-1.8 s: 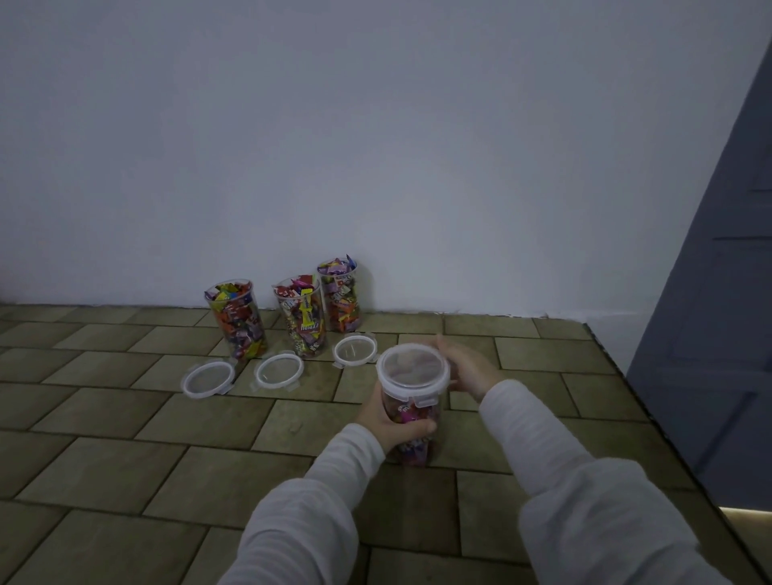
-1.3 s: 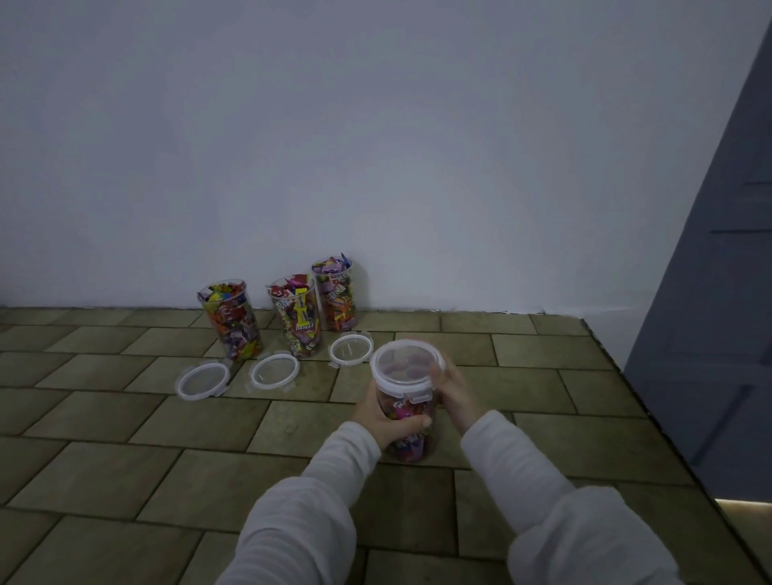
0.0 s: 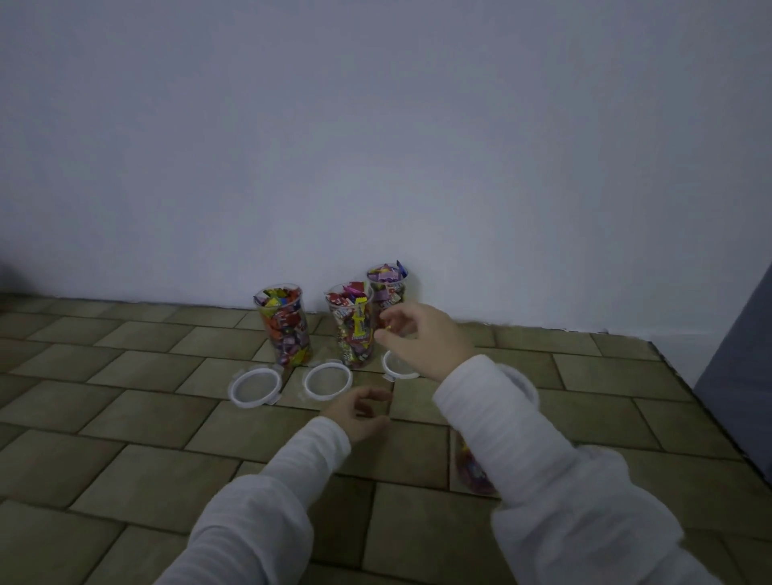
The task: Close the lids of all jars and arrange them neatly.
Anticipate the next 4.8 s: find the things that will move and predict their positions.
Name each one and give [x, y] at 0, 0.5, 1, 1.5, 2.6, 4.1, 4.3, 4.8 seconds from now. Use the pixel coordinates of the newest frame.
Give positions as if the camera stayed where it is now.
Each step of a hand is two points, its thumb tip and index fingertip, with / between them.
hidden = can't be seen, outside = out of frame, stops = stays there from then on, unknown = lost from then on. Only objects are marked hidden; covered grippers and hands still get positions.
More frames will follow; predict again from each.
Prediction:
clear jar of candy with yellow and pink wrappers: [352, 324] [352, 323] [366, 337] [370, 389] [369, 396] [368, 410] [369, 411] [370, 395]
round clear plastic lid: [327, 380] [328, 380] [318, 360] [363, 348] [369, 356] [369, 353] [369, 353] [362, 351]
left hand: [389, 418]/[390, 394] [315, 395]/[327, 385] [308, 350]/[315, 350] [340, 309]/[354, 315] [382, 297]/[376, 307] [395, 354]/[392, 327] [397, 357]/[391, 333] [387, 357]/[340, 315]
right hand: [376, 331]/[379, 318] [334, 326]/[373, 300] [338, 347]/[377, 316] [360, 397]/[386, 350] [344, 405]/[372, 354] [350, 408]/[367, 361] [352, 408]/[370, 359] [350, 410]/[375, 357]

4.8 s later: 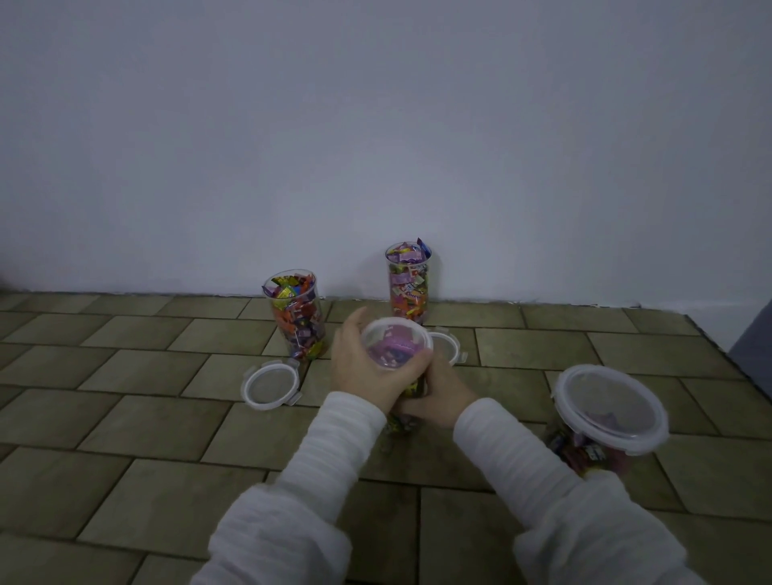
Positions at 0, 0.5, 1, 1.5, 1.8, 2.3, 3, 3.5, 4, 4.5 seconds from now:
clear jar of candy with yellow and pink wrappers: [404, 392] [401, 385] [399, 385] [400, 384] [400, 385] [359, 395] [326, 386] stops
clear jar of candy with purple and orange wrappers: [409, 281] [409, 281] [409, 281] [409, 281] [409, 281] [409, 281] [410, 270] [407, 270] [409, 297] [433, 356]
round clear plastic lid: [396, 345] [398, 342] [397, 346] [398, 343] [396, 344] [351, 352] [317, 349] stops
round clear plastic lid: [442, 347] [442, 347] [442, 347] [442, 347] [442, 347] [442, 347] [442, 347] [438, 345] [463, 319] [435, 310]
left hand: [429, 353]/[368, 306] [378, 316]/[378, 328] [377, 324]/[370, 324] [373, 321]/[372, 323] [395, 384]/[393, 324] [365, 330]/[344, 332] [437, 287]/[406, 285] [432, 285]/[389, 264] [436, 314]/[393, 286] [456, 375]/[419, 325]
right hand: [385, 411]/[404, 348] [379, 408]/[407, 345] [381, 407]/[406, 347] [382, 404]/[411, 342] [384, 405]/[409, 339] [334, 419]/[360, 349] [441, 366]/[431, 356] [441, 358]/[435, 353] [471, 309]/[473, 298] [460, 274]/[446, 284]

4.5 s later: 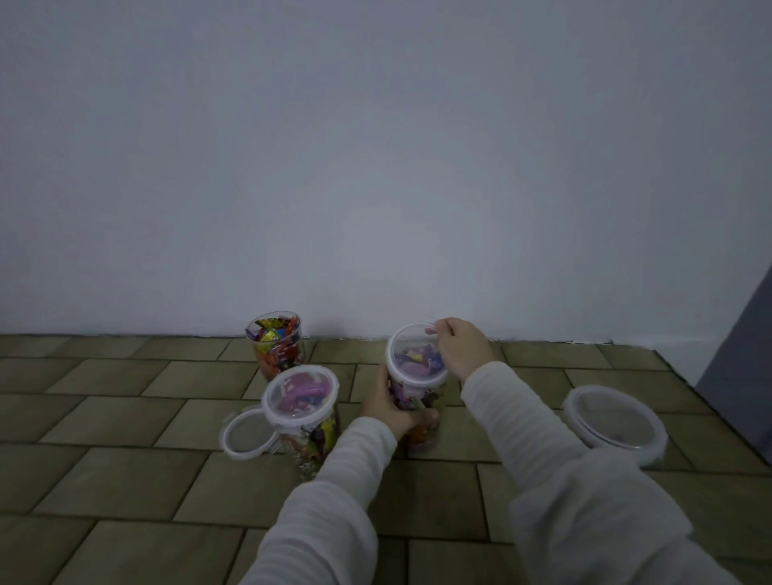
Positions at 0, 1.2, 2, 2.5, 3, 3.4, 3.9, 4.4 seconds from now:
clear jar of candy with purple and orange wrappers: [417, 398] [418, 411] [423, 409] [423, 409] [428, 401] [438, 398] stops
round clear plastic lid: [419, 352] [421, 366] [426, 368] [425, 367] [429, 360] [442, 360] stops
left hand: [441, 417]/[403, 367] [440, 426]/[404, 366] [439, 427]/[407, 369] [442, 430]/[411, 368] [453, 420]/[417, 369] [361, 397]/[373, 388] [213, 436]/[230, 420] [219, 432]/[233, 423]
right hand: [442, 317]/[429, 326] [408, 348]/[437, 339] [465, 336]/[422, 352] [411, 392]/[425, 362] [416, 392]/[451, 331] [322, 314]/[321, 292] [207, 371]/[253, 336] [249, 369]/[316, 332]

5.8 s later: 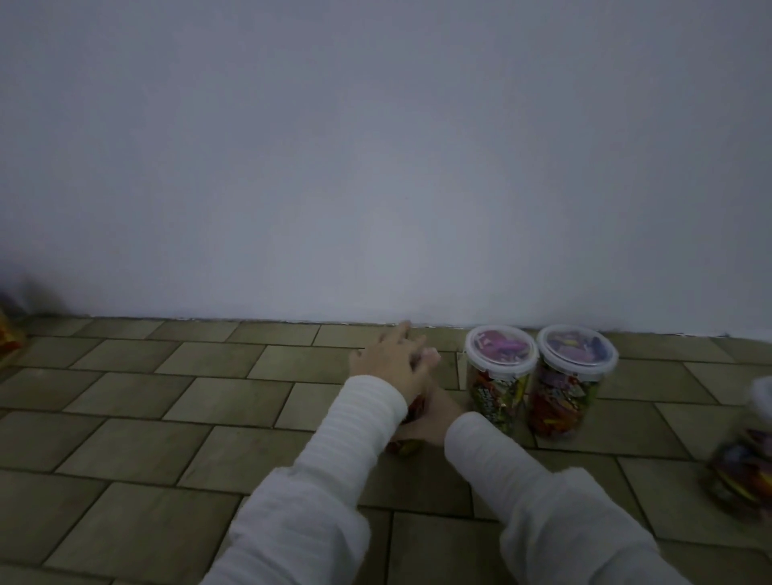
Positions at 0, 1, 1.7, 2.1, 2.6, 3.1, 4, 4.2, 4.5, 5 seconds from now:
clear jar partly filled with candy: [745, 464] [745, 464] [745, 464] [745, 464] [745, 464] [745, 464] hidden hidden hidden [722, 473]
clear jar of candy with yellow and pink wrappers: [497, 388] [497, 388] [497, 388] [497, 388] [492, 393] [495, 342] [517, 316] [526, 315] [531, 309] [531, 309]
clear jar of candy with purple and orange wrappers: [564, 390] [564, 390] [564, 390] [564, 390] [564, 390] [564, 390] [564, 390] [564, 390] [575, 393] [613, 407]
clear jar of candy with red and yellow wrappers: [410, 413] [405, 407] [402, 402] [400, 400] [416, 391] [443, 348] [476, 310] stops
round clear plastic lid: [764, 396] [764, 396] [764, 396] [764, 396] [764, 396] [764, 396] [764, 396] [764, 396] [764, 396] outside
round clear plastic lid: [502, 347] [502, 347] [502, 347] [502, 347] [500, 348] [500, 304] [526, 280] [533, 277] stops
round clear plastic lid: [578, 347] [578, 347] [578, 347] [578, 347] [578, 347] [578, 347] [578, 347] [578, 347] [583, 349] [620, 360]
round clear plastic lid: [408, 359] [401, 364] [398, 361] [399, 358] [411, 348] [439, 310] [475, 281] stops
left hand: [434, 346]/[425, 333] [412, 392]/[419, 349] [406, 387]/[381, 356] [406, 402]/[364, 347] [408, 421]/[411, 352] [437, 371]/[443, 313] [491, 312]/[484, 268] [503, 304]/[508, 273] [617, 374]/[596, 333] [612, 402]/[633, 339]
right hand: [375, 441]/[398, 372] [379, 440]/[398, 372] [378, 437]/[400, 378] [405, 436]/[414, 411] [490, 370]/[477, 322] [497, 313]/[486, 290] [524, 290]/[524, 267] [525, 288]/[531, 269] [624, 334]/[630, 311] [740, 422]/[753, 354]

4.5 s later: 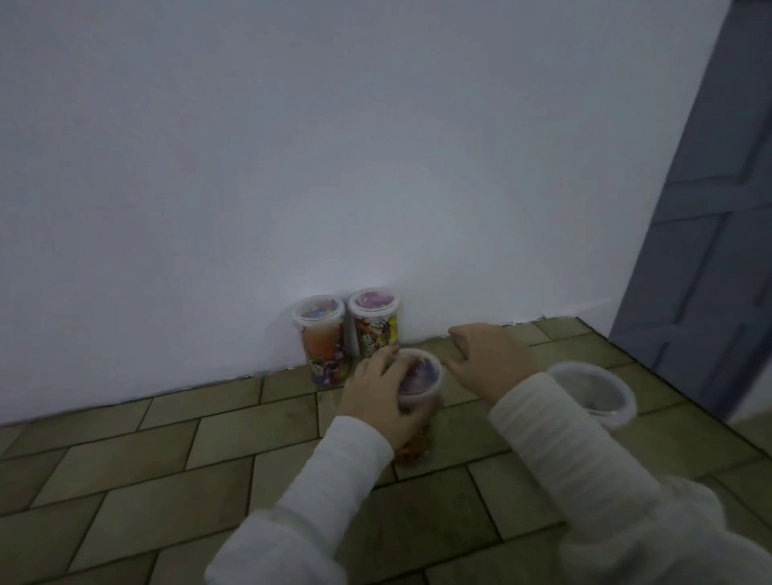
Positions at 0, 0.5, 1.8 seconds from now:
clear jar partly filled with candy: hidden [572, 452] [495, 326]
clear jar of candy with purple and orange wrappers: [414, 420] [453, 420] [444, 343]
round clear plastic lid: [592, 393] [592, 384] [493, 292]
round clear plastic lid: [413, 374] [452, 374] [436, 309]
left hand: [439, 395]/[422, 355] [447, 419]/[454, 353] [438, 334]/[436, 293]
right hand: [442, 353]/[447, 326] [542, 409]/[542, 346] [470, 319]/[459, 279]

